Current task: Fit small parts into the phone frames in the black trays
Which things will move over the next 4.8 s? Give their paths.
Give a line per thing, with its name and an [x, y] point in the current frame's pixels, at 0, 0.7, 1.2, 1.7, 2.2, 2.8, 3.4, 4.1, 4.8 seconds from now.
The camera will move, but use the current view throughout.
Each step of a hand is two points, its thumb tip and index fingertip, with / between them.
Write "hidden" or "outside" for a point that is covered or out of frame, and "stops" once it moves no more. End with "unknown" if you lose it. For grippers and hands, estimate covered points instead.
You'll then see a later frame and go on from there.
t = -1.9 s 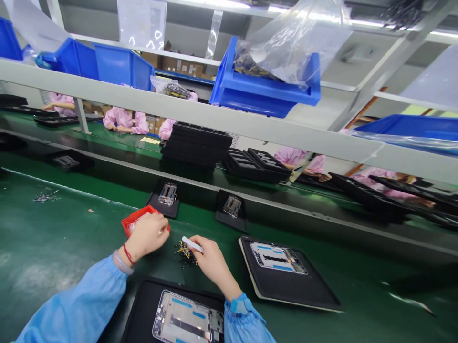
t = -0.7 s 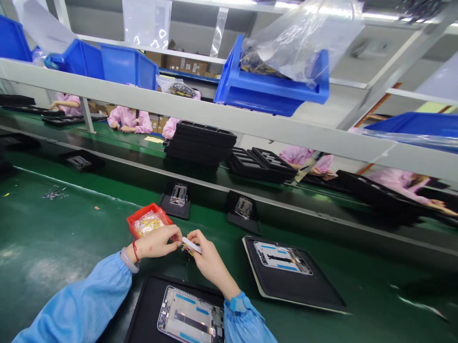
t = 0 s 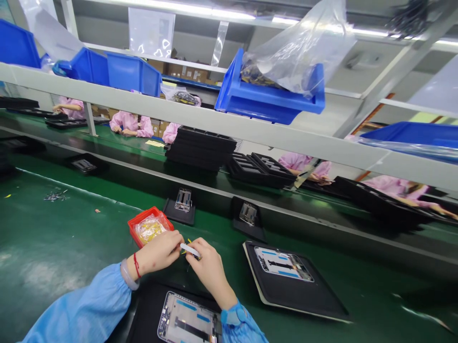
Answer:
white tweezers: [190, 250] [168, 216] [201, 254] [216, 275] [210, 285] [209, 287] [239, 300] [244, 313] [239, 328]
small black strip part: [181, 249] [176, 259] [172, 267] [181, 278] [181, 281] [180, 286] [215, 306] [212, 325] [211, 321]
left hand: [175, 249]/[180, 252] [148, 229]/[146, 231] [172, 262]/[170, 263] [178, 282]/[175, 272] [180, 277]/[176, 279] [180, 284]/[178, 285] outside/[190, 306] [197, 312]/[198, 325] [203, 320]/[204, 328]
right hand: [190, 254]/[182, 254] [159, 220]/[161, 224] [190, 252]/[187, 257] [198, 273]/[201, 272] [193, 282]/[195, 281] [190, 285]/[190, 287] [222, 300]/[229, 298] [231, 314]/[238, 312] [223, 324]/[226, 328]

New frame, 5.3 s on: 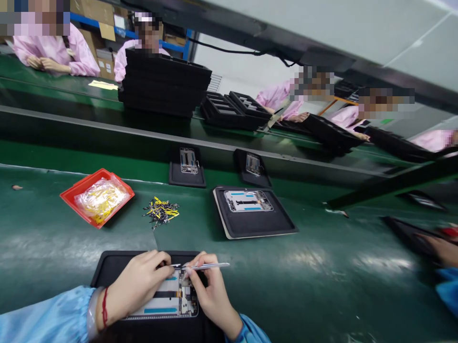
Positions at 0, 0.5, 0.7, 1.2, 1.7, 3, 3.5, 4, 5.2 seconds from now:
white tweezers: [205, 267] [206, 268] [205, 269] [222, 271] [212, 262] [199, 264] [197, 266] [199, 269] [199, 264]
left hand: [163, 267]/[173, 274] [164, 274]/[175, 275] [164, 275]/[174, 276] [164, 271]/[175, 272] [163, 270]/[173, 271] [163, 262]/[165, 268] [159, 263]/[162, 271] [158, 276]/[164, 275] [161, 276]/[168, 274]
right hand: [192, 267]/[194, 270] [192, 268]/[193, 271] [191, 269]/[192, 271] [204, 266]/[206, 269] [196, 264]/[202, 263] [182, 269]/[188, 264] [179, 268]/[178, 268] [180, 269]/[178, 272] [180, 266]/[180, 267]

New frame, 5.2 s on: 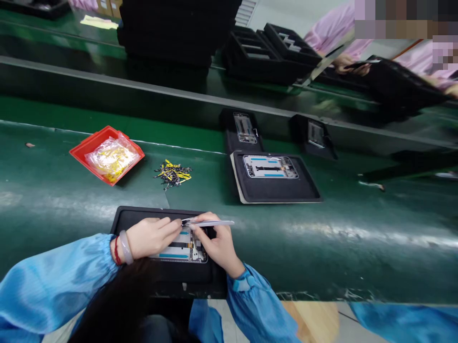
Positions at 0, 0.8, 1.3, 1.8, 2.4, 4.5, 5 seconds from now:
white tweezers: [211, 223] [224, 214] [228, 212] [236, 214] [222, 246] hidden [219, 194]
black tray with phone frame: [170, 248] [170, 248] [170, 248] [170, 248] [165, 245] [37, 90] [37, 90]
black tray with phone frame: [275, 176] [275, 176] [275, 176] [275, 176] [275, 176] [270, 167] [268, 192]
left hand: [174, 230]/[180, 229] [173, 226]/[179, 227] [174, 221]/[178, 224] [164, 221]/[175, 223] [165, 219]/[176, 222] [94, 174]/[105, 167] [108, 195]/[119, 187]
right hand: [192, 224]/[191, 224] [202, 215]/[209, 212] [208, 213]/[214, 211] [223, 211]/[221, 211] [212, 242]/[217, 250] [238, 173]/[246, 170] [225, 201]/[219, 198]

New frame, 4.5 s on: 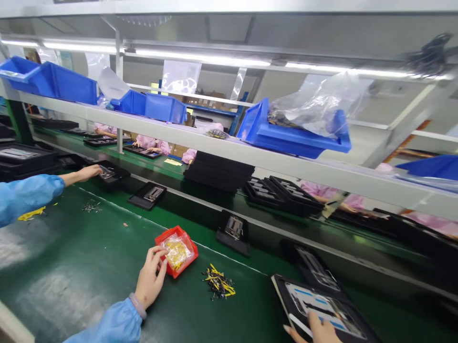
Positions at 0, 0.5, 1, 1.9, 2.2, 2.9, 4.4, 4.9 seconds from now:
white tweezers: hidden [271, 331] [253, 306] [229, 273] [232, 275] [229, 277] [195, 236] [193, 237]
black tray with phone frame: [322, 314] outside outside outside stops
left hand: [165, 259]/[170, 255] [176, 284]/[177, 279] [178, 341]/[175, 312] [200, 285]/[202, 279] [221, 278]/[220, 278] [211, 272]/[213, 277] [182, 237]/[184, 240] [181, 239]/[180, 241]
right hand: [285, 310]/[293, 310] outside/[272, 337] unknown

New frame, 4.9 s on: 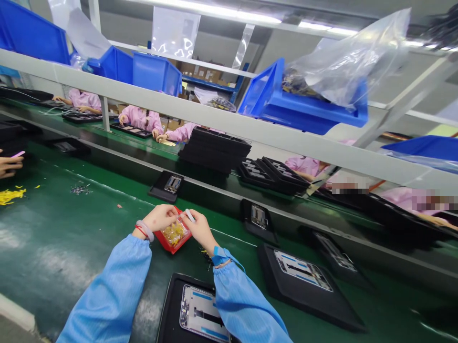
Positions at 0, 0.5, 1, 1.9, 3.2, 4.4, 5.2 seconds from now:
white tweezers: [190, 216] [189, 217] [193, 218] [211, 222] [224, 250] [233, 289] [261, 312]
small black strip part: hidden hidden hidden [199, 214] [213, 240] hidden hidden
left hand: [178, 219]/[178, 221] [177, 219]/[177, 222] [169, 216]/[173, 217] [201, 216]/[198, 218] [219, 240]/[214, 237] outside [214, 318]/[213, 329]
right hand: [181, 215]/[180, 219] [182, 217]/[180, 220] [186, 217]/[184, 220] [202, 215]/[195, 223] [214, 242]/[207, 249] [233, 287]/[225, 293] [267, 303]/[250, 312]

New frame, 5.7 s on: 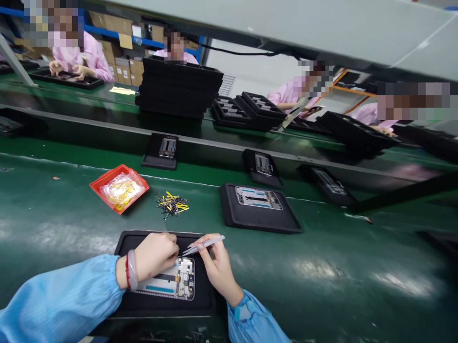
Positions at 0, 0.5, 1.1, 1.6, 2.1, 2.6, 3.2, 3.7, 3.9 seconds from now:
white tweezers: [204, 245] [202, 249] [200, 254] [198, 259] [213, 246] [203, 244] [198, 248] stops
left hand: [172, 253]/[171, 261] [172, 253]/[171, 259] [175, 260]/[174, 264] [175, 264]/[177, 265] [175, 262]/[176, 265] [169, 261]/[173, 263] [165, 255]/[171, 258] [162, 253]/[169, 258] [161, 252]/[169, 256]
right hand: [201, 243]/[198, 244] [195, 247]/[194, 249] [194, 252]/[191, 254] [189, 257]/[184, 260] [200, 247]/[200, 239] [186, 243]/[193, 245] [184, 249]/[187, 250] stops

